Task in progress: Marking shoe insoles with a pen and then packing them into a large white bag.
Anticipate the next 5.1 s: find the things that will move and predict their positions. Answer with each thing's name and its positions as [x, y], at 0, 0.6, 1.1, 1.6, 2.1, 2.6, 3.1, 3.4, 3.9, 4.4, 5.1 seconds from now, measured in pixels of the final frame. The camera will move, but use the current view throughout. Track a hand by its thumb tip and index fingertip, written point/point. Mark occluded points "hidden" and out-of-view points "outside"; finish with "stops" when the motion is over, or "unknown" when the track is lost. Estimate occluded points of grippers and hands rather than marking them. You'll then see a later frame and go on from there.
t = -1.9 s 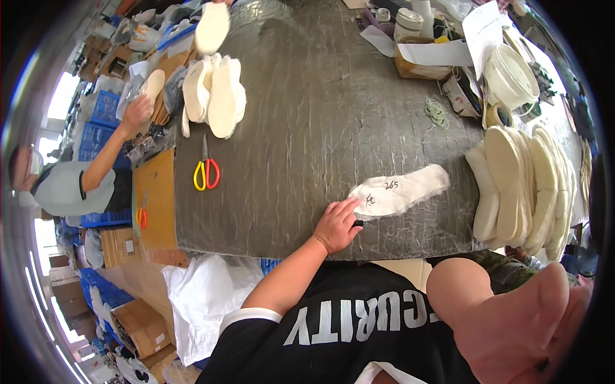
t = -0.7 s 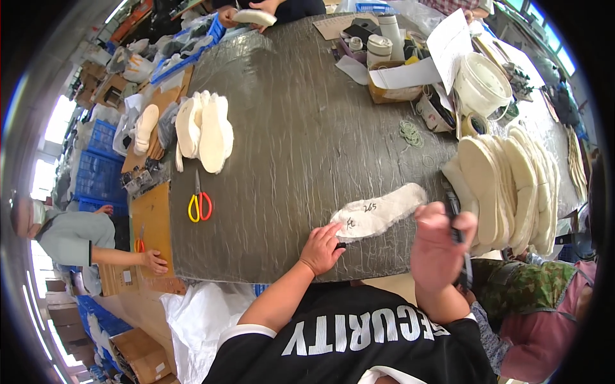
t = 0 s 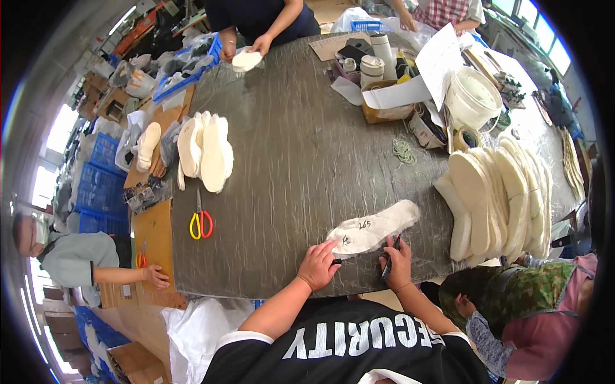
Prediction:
black marker pen: [390, 258] [393, 253] [395, 252] [392, 254] [405, 272] [414, 286] [412, 288] [414, 287] [417, 290] [422, 308] [371, 256]
black marker cap: [336, 261] [334, 263] [333, 265] [333, 265] [313, 256] [314, 244] [317, 244] [317, 246] [319, 245] [321, 247] [329, 266]
left hand: [337, 267]/[331, 261] [334, 269]/[328, 262] [334, 269]/[328, 263] [333, 269]/[328, 263] [316, 259]/[314, 251] [316, 247]/[309, 243] [317, 247]/[310, 245] [318, 248]/[313, 245] [320, 248]/[314, 245] [322, 250]/[318, 246] [330, 270]/[325, 262]
right hand: [382, 261]/[385, 251] [379, 262]/[383, 250] [379, 262]/[384, 251] [377, 263]/[383, 251] [366, 260]/[369, 253] [371, 272]/[376, 264] [370, 273]/[375, 266] [373, 273]/[378, 266] [375, 274]/[381, 268] [380, 278]/[385, 266] [327, 287]/[332, 280]

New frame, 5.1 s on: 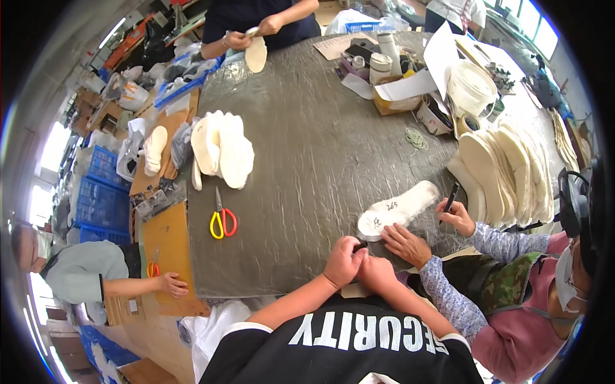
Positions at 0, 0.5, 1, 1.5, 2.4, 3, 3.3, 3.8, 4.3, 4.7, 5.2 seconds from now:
white fleece insole with handwriting: [398, 210] [398, 210] [398, 210] [398, 210] [398, 210] [398, 210] [398, 210] [398, 210] [410, 211] [385, 214] [382, 211]
black marker pen: [451, 200] [451, 200] [451, 200] [451, 200] [451, 200] [451, 200] [451, 200] [410, 268] [412, 280] [423, 268] [408, 220]
black marker cap: [360, 246] [328, 250] [339, 266] [336, 255] [335, 256] [337, 261] [339, 256] [341, 245] [377, 233] [333, 220] [371, 261]
left hand: [362, 249]/[356, 243] [329, 254]/[324, 251] [340, 270]/[335, 270] [337, 260]/[332, 255] [338, 262]/[332, 256] [339, 265]/[334, 260] [339, 260]/[334, 257] [340, 246]/[342, 247] [383, 241]/[376, 237] [341, 228]/[337, 226] [372, 259]/[369, 254]
right hand: [358, 269]/[362, 262] [324, 256]/[326, 230] [322, 261]/[323, 236] [321, 260]/[322, 236] [320, 262]/[318, 235] [320, 264]/[316, 237] [322, 263]/[322, 239] [402, 264]/[391, 265] [427, 288]/[408, 276] [421, 262]/[411, 260] [393, 220]/[395, 216]

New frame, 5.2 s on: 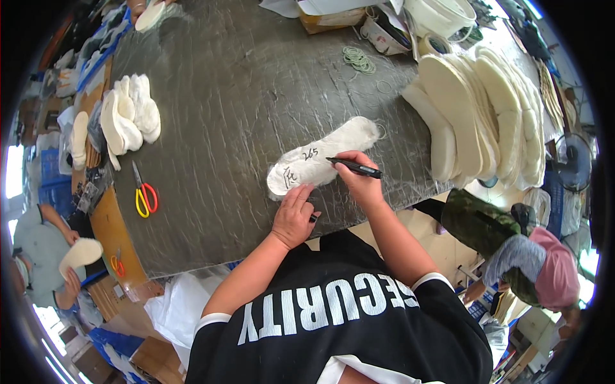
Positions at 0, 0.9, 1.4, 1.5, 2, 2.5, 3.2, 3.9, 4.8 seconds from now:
black marker pen: [355, 167] [338, 177] [334, 179] [335, 178] [333, 178] [332, 177] [330, 175] [332, 179] [333, 185]
black marker cap: [313, 218] [326, 213] [319, 213] stops
left hand: [315, 215]/[310, 210] [327, 209]/[320, 202] [320, 211]/[313, 202] stops
right hand: [335, 167]/[337, 162] [323, 177]/[328, 171] [319, 179]/[324, 173] [320, 180]/[326, 173] [318, 177]/[324, 171] [316, 177]/[323, 172] [315, 176]/[322, 171] [316, 181]/[323, 176] [320, 185]/[326, 182]

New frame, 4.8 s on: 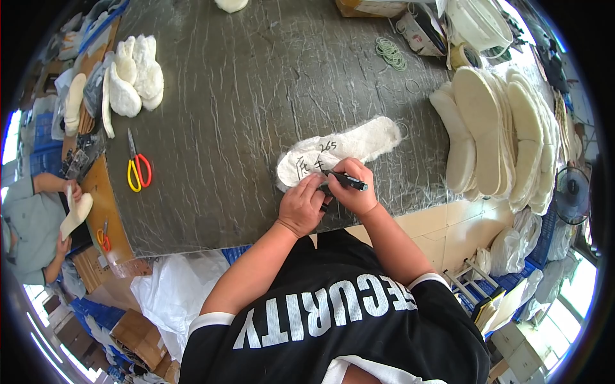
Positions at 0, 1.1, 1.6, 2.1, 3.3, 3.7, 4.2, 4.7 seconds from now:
black marker pen: [345, 180] [355, 172] [358, 171] [364, 177] [367, 171] [369, 176] [372, 170] [366, 167]
black marker cap: [325, 206] [336, 207] [336, 207] [336, 206] [345, 214] [347, 211] stops
left hand: [325, 200]/[320, 196] [337, 202]/[331, 198] [337, 202]/[332, 196] [337, 201]/[332, 196] [347, 208]/[340, 202] [347, 206]/[342, 200] [348, 205]/[342, 196] [348, 205]/[342, 194]
right hand: [331, 177]/[338, 175] [342, 168]/[349, 165] [345, 168]/[352, 167] [349, 172]/[355, 171] [358, 169]/[361, 154] [356, 176]/[362, 159] [357, 167]/[363, 158] [350, 165]/[357, 160]

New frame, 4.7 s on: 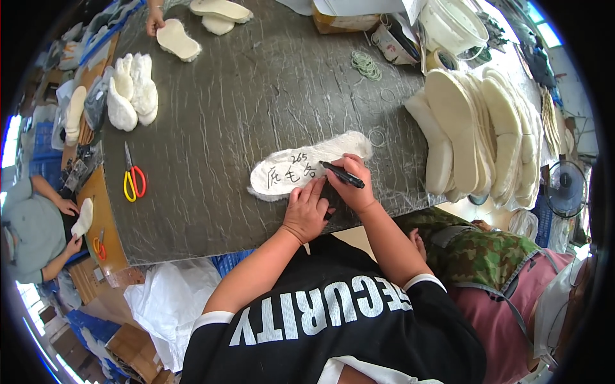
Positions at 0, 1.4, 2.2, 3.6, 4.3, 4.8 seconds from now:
black marker pen: [343, 175] [357, 172] [355, 171] [349, 208] [359, 227] [381, 193]
black marker cap: [328, 216] [326, 216] [325, 216] [302, 206] [337, 243] [355, 199]
left hand: [329, 213]/[323, 202] [327, 215]/[322, 204] [327, 212]/[321, 204] [307, 208]/[300, 206] [337, 257]/[323, 253] [248, 166]/[248, 166]
right hand: [328, 174]/[334, 168] [340, 169]/[346, 164] [339, 169]/[346, 167] [338, 207]/[342, 207] [346, 222]/[344, 235] [390, 179]/[383, 191]

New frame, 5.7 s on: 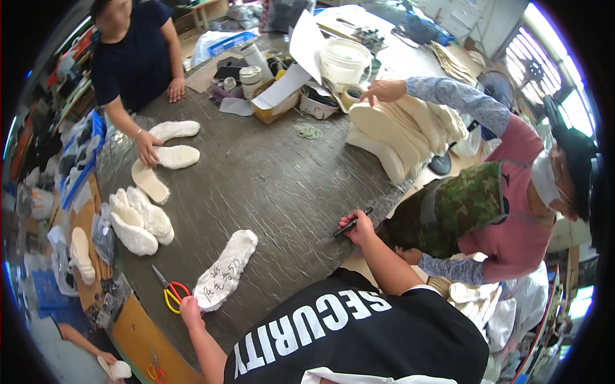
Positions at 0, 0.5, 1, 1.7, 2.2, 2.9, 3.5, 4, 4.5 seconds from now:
white fleece insole with handwriting: [226, 271] [193, 275] [169, 275] [140, 301] [135, 300] stops
black marker pen: [355, 222] [359, 227] [364, 231] [355, 231] [344, 231] [337, 231] [261, 240] [192, 273] [138, 271]
left hand: [193, 297]/[195, 297] [155, 290]/[157, 289] [136, 293]/[137, 290] [130, 326]/[133, 323] [140, 319]/[142, 317] [333, 246]/[329, 240] [264, 254]/[259, 251] [200, 277]/[200, 283] [143, 284]/[142, 284]
right hand: [353, 212]/[350, 217] [360, 214]/[356, 218] [364, 216]/[360, 220] [351, 220]/[347, 224] [348, 217]/[340, 225] [389, 257]/[384, 250] [424, 256]/[418, 252] [408, 246]/[402, 243] [382, 238]/[378, 233]

